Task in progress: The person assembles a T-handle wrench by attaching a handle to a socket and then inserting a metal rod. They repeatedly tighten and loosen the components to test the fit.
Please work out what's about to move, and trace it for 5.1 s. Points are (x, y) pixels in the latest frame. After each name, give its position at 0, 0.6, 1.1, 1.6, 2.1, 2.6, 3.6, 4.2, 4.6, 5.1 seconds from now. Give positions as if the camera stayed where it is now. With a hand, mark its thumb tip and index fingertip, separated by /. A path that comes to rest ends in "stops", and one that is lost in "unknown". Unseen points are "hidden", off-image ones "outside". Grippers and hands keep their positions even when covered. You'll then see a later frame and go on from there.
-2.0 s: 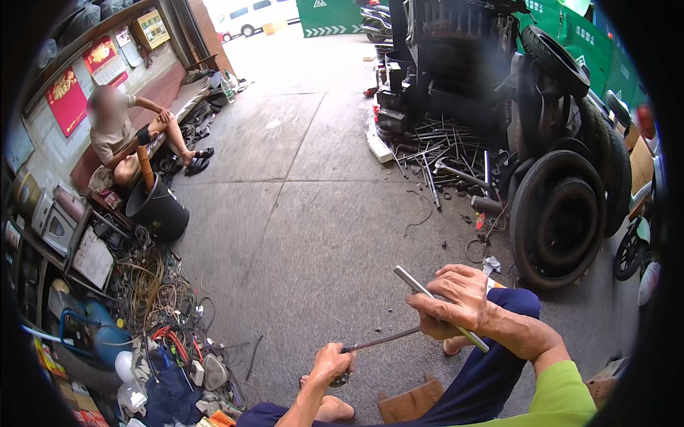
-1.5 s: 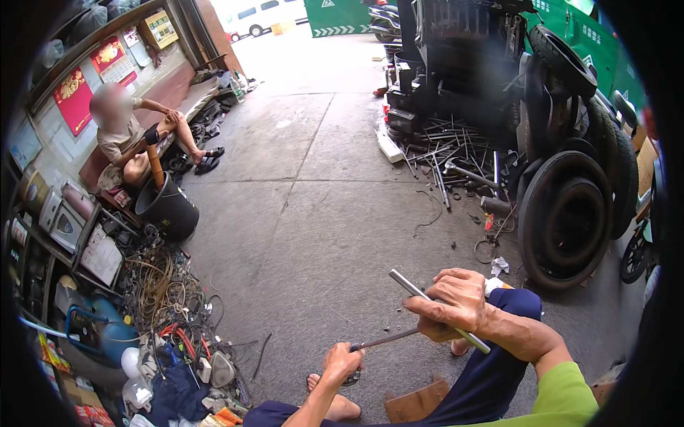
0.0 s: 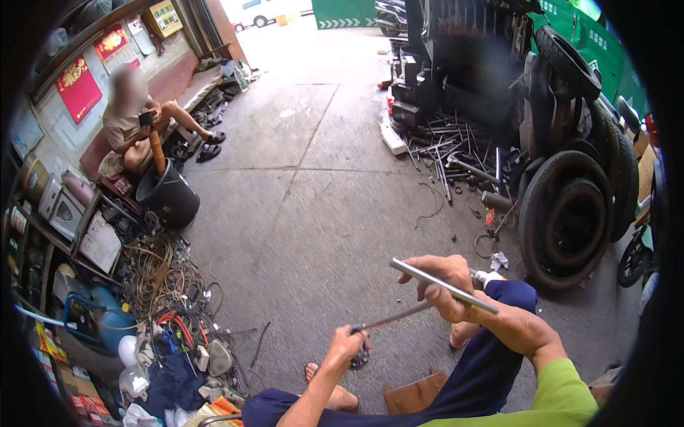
steel T-handle socket wrench: (411, 311) (397, 278) (369, 266) (351, 277) (354, 279) (357, 273) (395, 298) (392, 287) (398, 284) (402, 286)
round black horn with bracket: (359, 355) (339, 330) (274, 308) (256, 314) (257, 312) (262, 307) (390, 364) (383, 358) (381, 357) (383, 353)
small silver spanner: hidden hidden hidden hidden hidden hidden (378, 374) (373, 368) (371, 365) (373, 360)
left hand: (366, 331)/(367, 339) (332, 309)/(335, 311) (283, 298)/(278, 291) (259, 301)/(250, 294) (265, 302)/(258, 294) (268, 299)/(266, 293) (393, 342)/(395, 346) (385, 337)/(385, 338) (382, 335)/(383, 336) (384, 329)/(385, 329)
right hand: (420, 294)/(405, 262) (479, 209)/(425, 243) (452, 217)/(414, 242) (432, 238)/(439, 266) (429, 244)/(425, 270) (435, 245)/(421, 255) (399, 259)/(409, 261) (393, 270)/(393, 268) (399, 271)/(391, 260) (396, 272)/(418, 278)

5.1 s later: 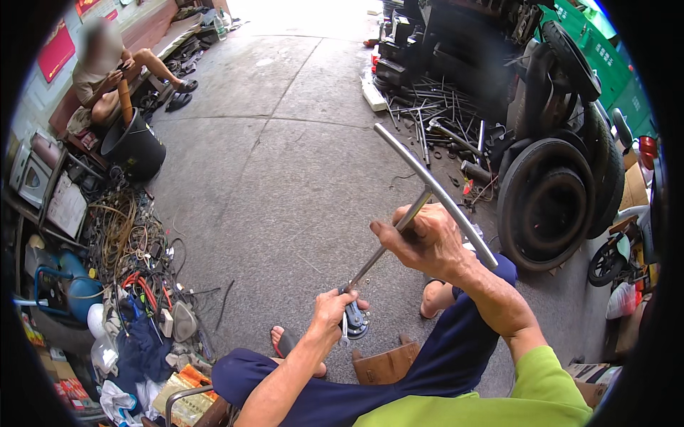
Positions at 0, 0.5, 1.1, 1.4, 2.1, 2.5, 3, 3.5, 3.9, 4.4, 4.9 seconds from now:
steel T-handle socket wrench: (385, 248) (383, 243) (385, 219) (372, 204) (378, 208) (377, 205) (384, 206) (378, 214) (375, 204) (377, 220) (373, 206)
round black horn with bracket: (355, 320) (353, 318) (321, 284) (263, 250) (286, 266) (292, 269) (297, 267) (275, 249) stops
left hand: (356, 293)/(357, 294) (352, 291)/(353, 291) (315, 262)/(319, 263) (270, 237)/(272, 234) (275, 244)/(281, 241) (281, 245)/(289, 244) (285, 244)/(292, 246) (279, 241)/(287, 242) (279, 240)/(288, 241) (279, 240)/(284, 237) (282, 236)/(276, 230)
right hand: (379, 230)/(403, 239) (381, 232)/(401, 232) (396, 205)/(397, 206) (410, 195)/(392, 188) (392, 188)/(393, 214) (383, 198)/(385, 204) (399, 185)/(394, 207) (386, 199)/(394, 213) (389, 202)/(390, 198) (388, 193)/(401, 226) (396, 188)/(411, 202)

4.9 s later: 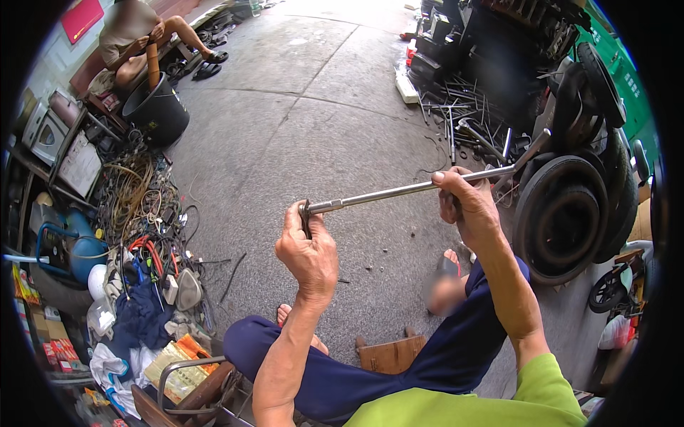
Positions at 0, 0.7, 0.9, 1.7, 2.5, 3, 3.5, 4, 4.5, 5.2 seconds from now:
round black horn with bracket: (306, 221) (291, 221) (290, 222) (299, 226) (318, 230) (335, 242) (340, 246) (338, 246) (335, 240) (331, 236)
left hand: (313, 209)/(307, 202) (300, 207)/(291, 193) (299, 207)/(291, 193) (309, 208)/(302, 195) (308, 209)/(305, 200) (323, 216)/(329, 214) (326, 222)/(334, 218) (326, 220)/(334, 219) (321, 214)/(328, 211) (318, 213)/(323, 209)
right hand: (437, 174)/(448, 190) (431, 179)/(439, 189) (434, 182)/(437, 187) (444, 165)/(438, 190) (427, 176)/(434, 202) (420, 182)/(432, 192) (433, 161)/(432, 188) (429, 172)/(433, 188) (441, 160)/(439, 186) (439, 174)/(434, 176)

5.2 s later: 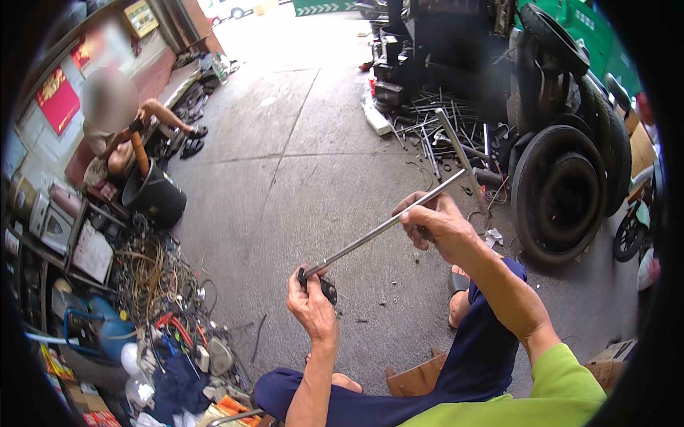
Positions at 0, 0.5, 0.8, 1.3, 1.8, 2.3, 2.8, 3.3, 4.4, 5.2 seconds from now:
steel T-handle socket wrench: (385, 225) (402, 226) (397, 224) (397, 222) (396, 222) (388, 223) (401, 227) (404, 226) (361, 265) (400, 315)
round black horn with bracket: (326, 289) (329, 292) (329, 292) (329, 292) (330, 290) (325, 289) (331, 290) (330, 292) (338, 286) (320, 310)
small silver spanner: hidden hidden hidden hidden hidden hidden (333, 305) (334, 309) hidden (316, 325)
left hand: (309, 273)/(314, 268) (313, 274)/(318, 271) (314, 275)/(320, 273) (312, 275)/(317, 270) (314, 272)/(320, 267) (309, 271)/(314, 267) (315, 271)/(319, 265) (314, 272)/(318, 267) (346, 280)/(343, 271) (290, 293)/(298, 288)
right hand: (400, 214)/(399, 215) (397, 208)/(410, 235) (393, 209)/(405, 226) (404, 217)/(399, 215) (408, 190)/(411, 216) (403, 211)/(404, 213) (431, 171)/(412, 209) (442, 163)/(423, 204) (348, 284)/(359, 281) (393, 314)/(392, 318)

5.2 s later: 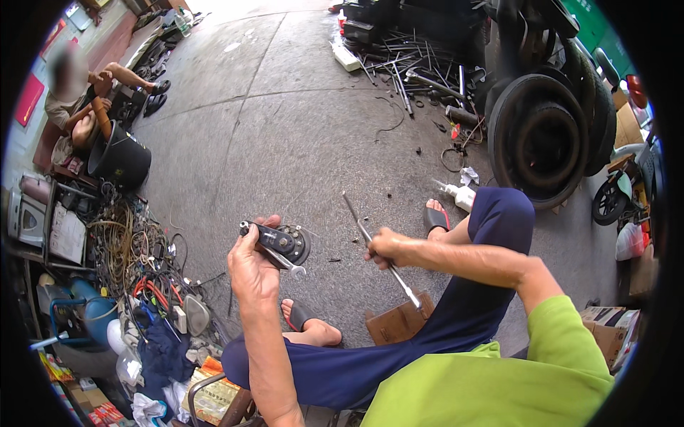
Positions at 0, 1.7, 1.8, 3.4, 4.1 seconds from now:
steel T-handle socket wrench: (374, 248) (384, 287) stops
round black horn with bracket: (285, 243) (275, 234) (281, 238) (298, 222) (296, 227)
left hand: (252, 225)/(260, 220) (253, 208)/(246, 207) (266, 207)/(258, 204) (289, 219)/(285, 207) (286, 218)/(282, 210)
right hand: (367, 249)/(367, 253) (267, 200)/(294, 194) (261, 201)/(285, 197) (288, 213)/(307, 204) (288, 216)/(304, 206)

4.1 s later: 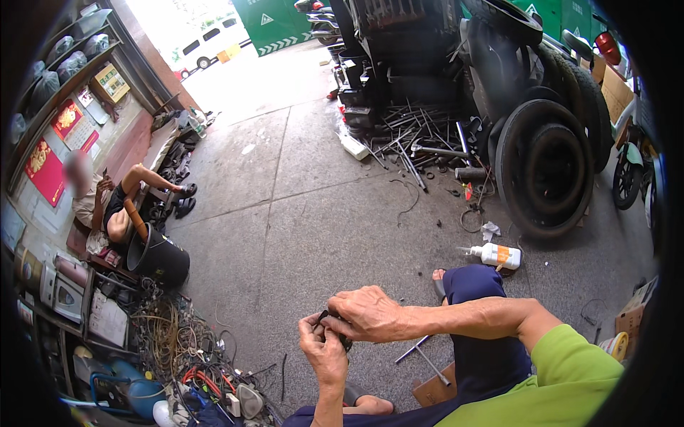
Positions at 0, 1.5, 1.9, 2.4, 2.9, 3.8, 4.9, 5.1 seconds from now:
round black horn with bracket: (337, 329) (317, 329) (322, 328) (328, 331) (305, 319) (360, 342) (348, 336) (347, 336)
small silver spanner: hidden (312, 345) (316, 345) (322, 345) (334, 348) (354, 353) hidden hidden
left hand: (328, 323)/(323, 316) (284, 317)/(290, 310) (290, 315)/(300, 306) (296, 315)/(309, 312) (295, 314)/(308, 305) (344, 318)/(347, 310) (345, 313)/(349, 312) (346, 313)/(349, 309)
right hand: (329, 323)/(340, 312) (321, 314)/(339, 321) (315, 326)/(343, 340) (324, 328)/(354, 340) (318, 324)/(339, 319) (336, 319)/(340, 310) (339, 321)/(352, 313) (337, 323)/(350, 313)

